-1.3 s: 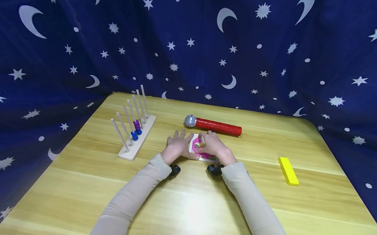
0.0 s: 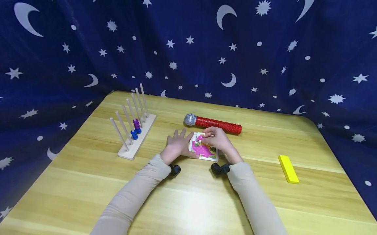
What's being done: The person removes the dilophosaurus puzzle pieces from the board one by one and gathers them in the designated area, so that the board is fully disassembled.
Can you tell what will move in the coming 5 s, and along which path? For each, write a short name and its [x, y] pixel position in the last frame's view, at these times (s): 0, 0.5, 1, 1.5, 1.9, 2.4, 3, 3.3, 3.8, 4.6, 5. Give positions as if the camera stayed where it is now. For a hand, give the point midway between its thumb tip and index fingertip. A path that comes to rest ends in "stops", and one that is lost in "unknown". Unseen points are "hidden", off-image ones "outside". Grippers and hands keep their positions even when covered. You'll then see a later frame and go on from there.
puzzle piece with pink dinosaur head: [200, 138] [227, 142] hidden hidden hidden hidden [226, 143] stops
mostly white puzzle piece: [204, 139] [204, 139] [204, 139] [204, 139] [204, 139] [205, 138] [229, 139] [239, 144] stops
right hand: [207, 138] [235, 142] [216, 138] [210, 142] [211, 142] [211, 140] [236, 141] [248, 145] [231, 142] [217, 143] [217, 142]

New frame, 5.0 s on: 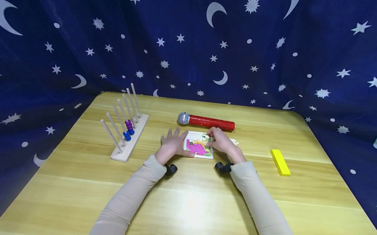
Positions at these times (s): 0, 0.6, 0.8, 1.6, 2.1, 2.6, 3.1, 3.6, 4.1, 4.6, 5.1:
white puzzle piece with dark foliage: [206, 138] [205, 137] [216, 137] [243, 143] stops
pink and green puzzle piece: [190, 144] [190, 144] [190, 144] [190, 144] [190, 144] [190, 143] [191, 142] [217, 147] [219, 149] hidden hidden
right hand: [211, 140] [213, 138] [223, 138] [247, 141] [198, 146] [195, 147] [197, 143] [225, 148] [220, 146] [203, 148] [203, 146]

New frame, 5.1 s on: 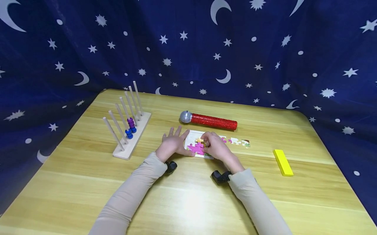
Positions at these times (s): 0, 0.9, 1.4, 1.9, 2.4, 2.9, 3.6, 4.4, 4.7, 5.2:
pink and orange puzzle piece: [200, 142] [233, 151] [231, 150] hidden hidden hidden [235, 152] stops
yellow and green puzzle piece: [208, 146] [208, 146] [208, 146] [207, 146] [207, 145] [206, 145] [237, 145] [248, 151] [249, 154] [249, 154]
right hand: [206, 145] [241, 150] [234, 147] [213, 148] [213, 148] [212, 148] [243, 147] [253, 149] [213, 147] [196, 152]

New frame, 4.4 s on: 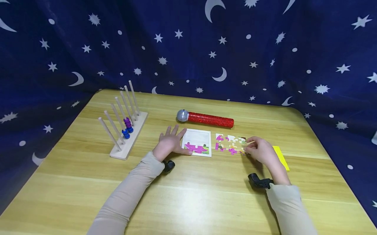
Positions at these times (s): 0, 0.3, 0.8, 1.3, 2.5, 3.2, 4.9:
pink and green corner puzzle piece: [189, 147] [189, 147] [188, 148] [188, 147] [186, 147] [221, 157] [221, 158]
right hand: [249, 146] [210, 145] [193, 150] [193, 151] [192, 149] [229, 160] unknown

